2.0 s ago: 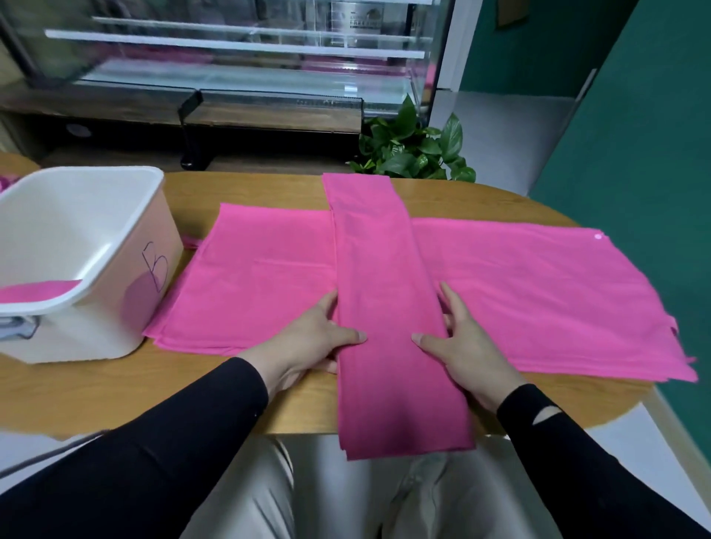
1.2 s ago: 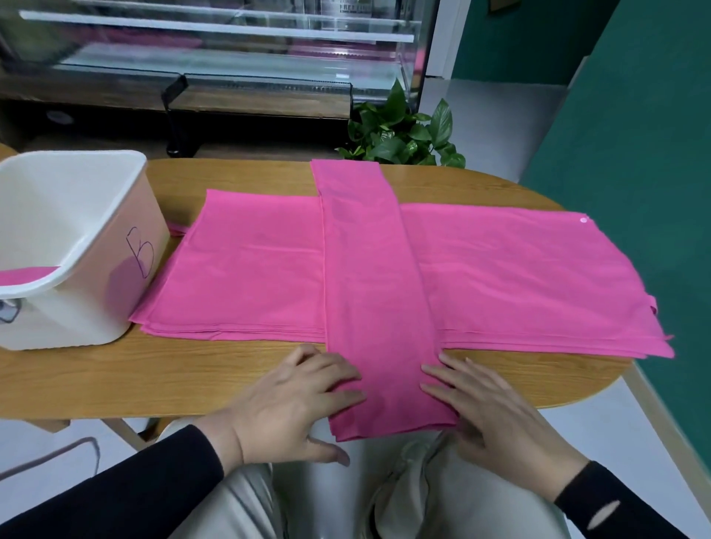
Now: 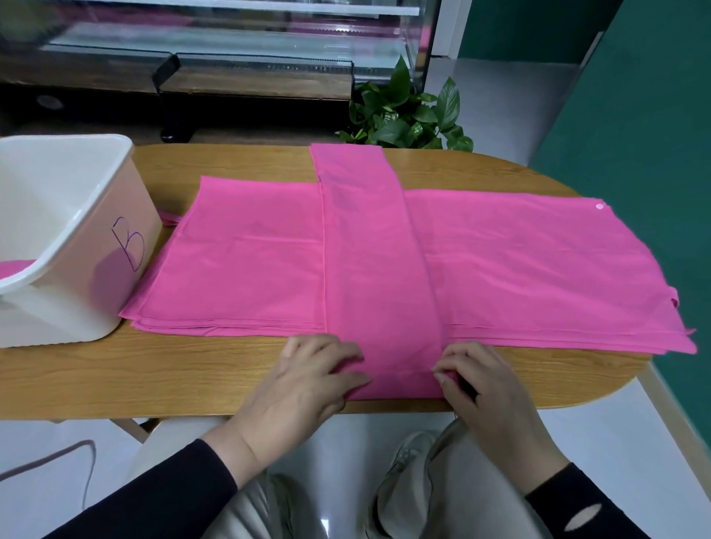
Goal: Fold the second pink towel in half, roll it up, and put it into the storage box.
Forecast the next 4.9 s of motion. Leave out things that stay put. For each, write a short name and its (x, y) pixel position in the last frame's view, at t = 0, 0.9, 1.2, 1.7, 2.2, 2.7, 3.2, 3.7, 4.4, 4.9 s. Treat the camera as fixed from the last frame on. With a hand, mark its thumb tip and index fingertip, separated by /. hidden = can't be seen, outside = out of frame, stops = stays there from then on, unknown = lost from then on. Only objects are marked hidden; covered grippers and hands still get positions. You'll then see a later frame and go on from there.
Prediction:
pink towel with elastic loop: (375, 278) (375, 272) (377, 267) (377, 266) (372, 259) (363, 253) (362, 252) (363, 249) (362, 239) (361, 236)
left hand: (346, 388)/(367, 372) (353, 369)/(350, 368) (344, 351)/(334, 370) (341, 362)/(349, 349) (356, 350)/(338, 348) (326, 323)/(310, 342) (335, 349)/(332, 317) (338, 342)/(333, 305) (333, 305)/(326, 307) (322, 305)/(327, 290)
right hand: (438, 379)/(432, 377) (447, 381)/(432, 368) (441, 354)/(440, 359) (439, 353)/(427, 350) (430, 346)/(428, 340) (404, 325)/(409, 342) (398, 319)/(401, 329) (390, 336)/(389, 317) (406, 315)/(400, 302) (398, 290)/(400, 300)

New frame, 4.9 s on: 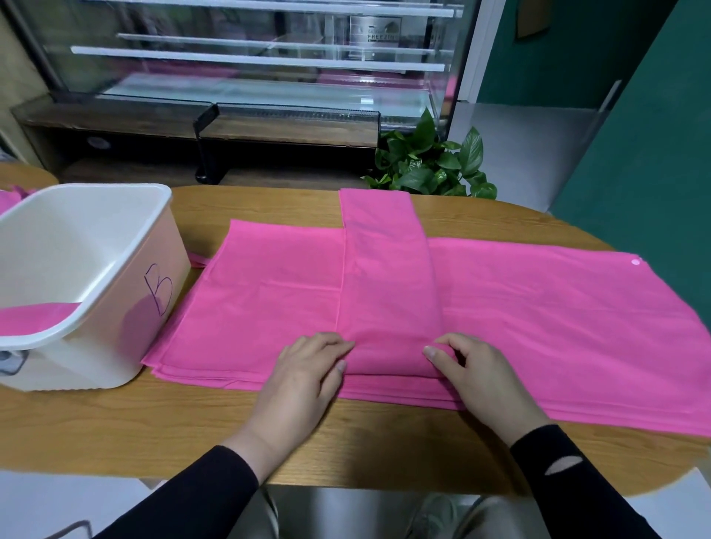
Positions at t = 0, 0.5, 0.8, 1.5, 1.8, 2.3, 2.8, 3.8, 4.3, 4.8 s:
pink towel with elastic loop: (388, 291) (388, 286) (387, 285) (385, 288) (387, 288) (389, 311) (389, 314) (389, 301) stops
left hand: (345, 363)/(350, 345) (354, 358)/(353, 335) (359, 364)/(354, 329) (370, 373)/(345, 311) (371, 374)/(344, 310) (358, 372)/(350, 313) (362, 413)/(354, 379) (371, 392)/(360, 343) (364, 371)/(353, 369) (354, 364)/(351, 356)
right hand: (426, 350)/(427, 360) (431, 373)/(426, 334) (434, 362)/(429, 334) (429, 365)/(426, 347) (431, 370)/(428, 351) (447, 402)/(435, 374) (431, 406)/(424, 394) (440, 389)/(430, 353) (425, 403)/(430, 355) (442, 389)/(430, 366)

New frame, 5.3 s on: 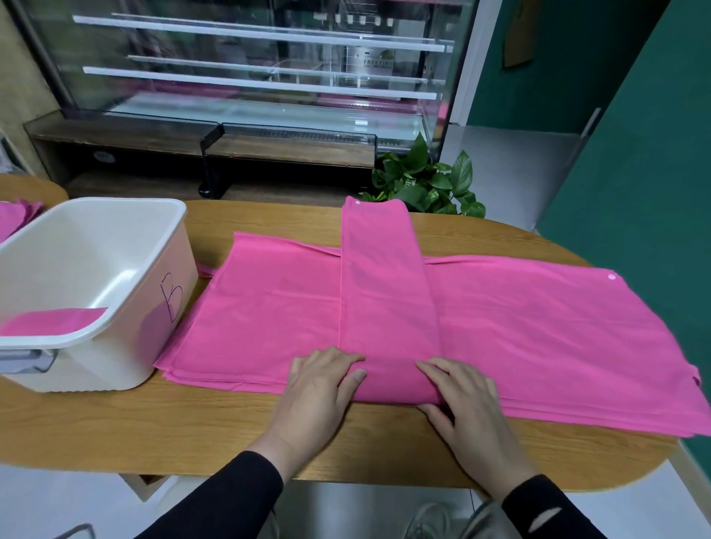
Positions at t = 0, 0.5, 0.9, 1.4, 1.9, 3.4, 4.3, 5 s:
left hand: (364, 369)/(367, 355) (371, 384)/(359, 344) (376, 388)/(360, 362) (369, 374)/(355, 352) (366, 373)/(349, 358) (356, 366)/(346, 339) (366, 376)/(348, 329) (364, 374)/(351, 328)
right hand: (420, 405)/(418, 363) (418, 392)/(411, 371) (422, 382)/(413, 382) (405, 395)/(415, 354) (430, 374)/(427, 367) (416, 386)/(424, 359) (434, 375)/(437, 346) (413, 390)/(423, 349)

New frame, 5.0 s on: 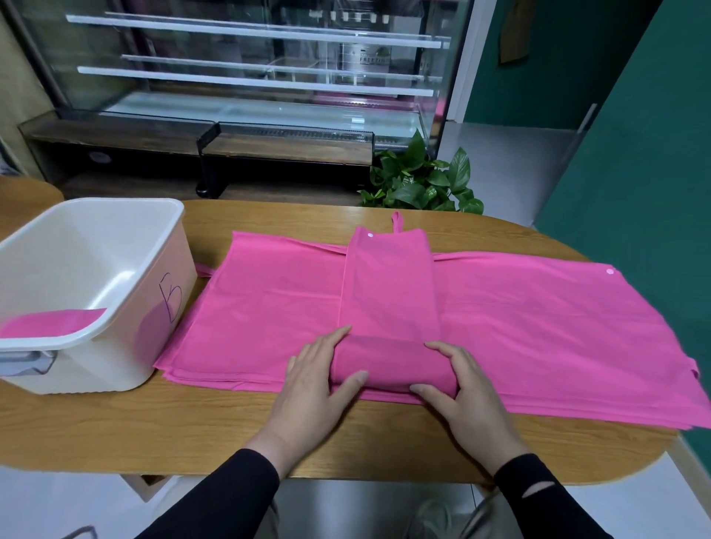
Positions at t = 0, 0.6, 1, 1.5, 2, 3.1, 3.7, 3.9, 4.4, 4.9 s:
pink towel with elastic loop: (390, 322) (391, 325) (392, 330) (389, 333) (390, 338) (390, 337) (389, 343) stops
left hand: (365, 371)/(351, 326) (359, 365)/(347, 335) (373, 382)/(341, 320) (358, 365)/(342, 327) (362, 366)/(348, 339) (352, 356)/(341, 327) (363, 370)/(338, 319) (360, 369)/(335, 318) (351, 355)/(338, 323) (359, 366)/(331, 318)
right hand: (413, 387)/(423, 346) (406, 395)/(425, 343) (420, 380)/(428, 345) (413, 388)/(430, 338) (421, 372)/(430, 337) (413, 385)/(438, 327) (425, 368)/(431, 345) (421, 369)/(434, 333) (424, 375)/(433, 340) (419, 381)/(442, 329)

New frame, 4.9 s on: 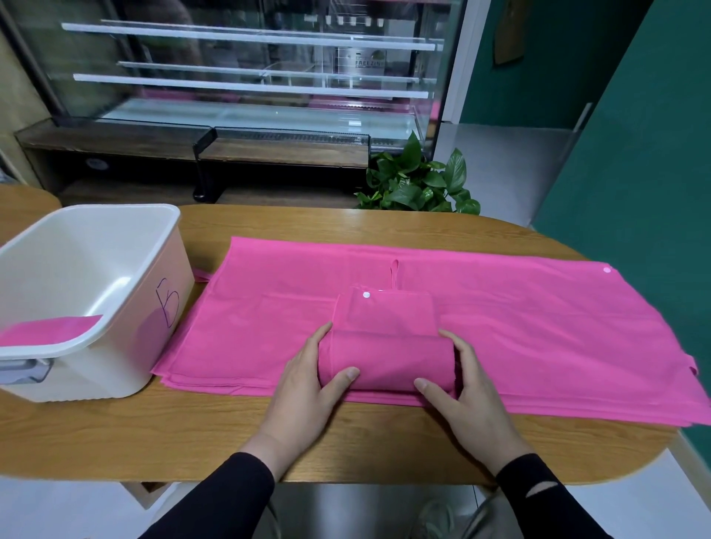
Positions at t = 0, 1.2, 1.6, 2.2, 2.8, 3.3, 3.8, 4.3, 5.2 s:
pink towel with elastic loop: (387, 350) (387, 358) (387, 361) (389, 362) (396, 361) (406, 347) (416, 324) (417, 355) (420, 383)
left hand: (357, 368)/(328, 321) (366, 380)/(325, 315) (347, 362)/(329, 322) (359, 376)/(323, 311) (366, 350)/(355, 317) (387, 371)/(395, 307) (412, 382)/(379, 319) (375, 342)/(381, 326) (341, 319)/(354, 291)
right hand: (417, 382)/(439, 330) (428, 367)/(434, 334) (412, 389)/(435, 333) (412, 397)/(431, 343) (434, 361)/(436, 337) (426, 357)/(463, 326) (383, 338)/(415, 304) (416, 335)/(400, 316) (423, 349)/(390, 338)

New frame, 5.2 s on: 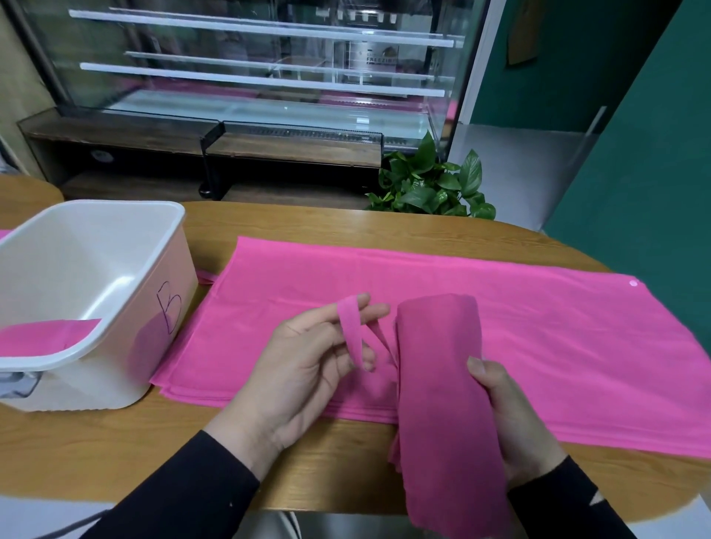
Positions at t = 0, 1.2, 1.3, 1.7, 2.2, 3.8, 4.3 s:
pink towel with elastic loop: (447, 413) (393, 393) (395, 394) (387, 361) (357, 332) (64, 259) hidden
left hand: (359, 337)/(374, 306) (370, 404)/(386, 321) (361, 415)/(393, 340) (340, 393)/(366, 310) (330, 295)/(314, 267) (249, 322)/(249, 330) unknown
right hand: (455, 380)/(408, 356) (402, 426)/(392, 359) (395, 417)/(382, 354) (394, 363)/(388, 319) (382, 384)/(376, 296) (91, 278)/(90, 234) unknown

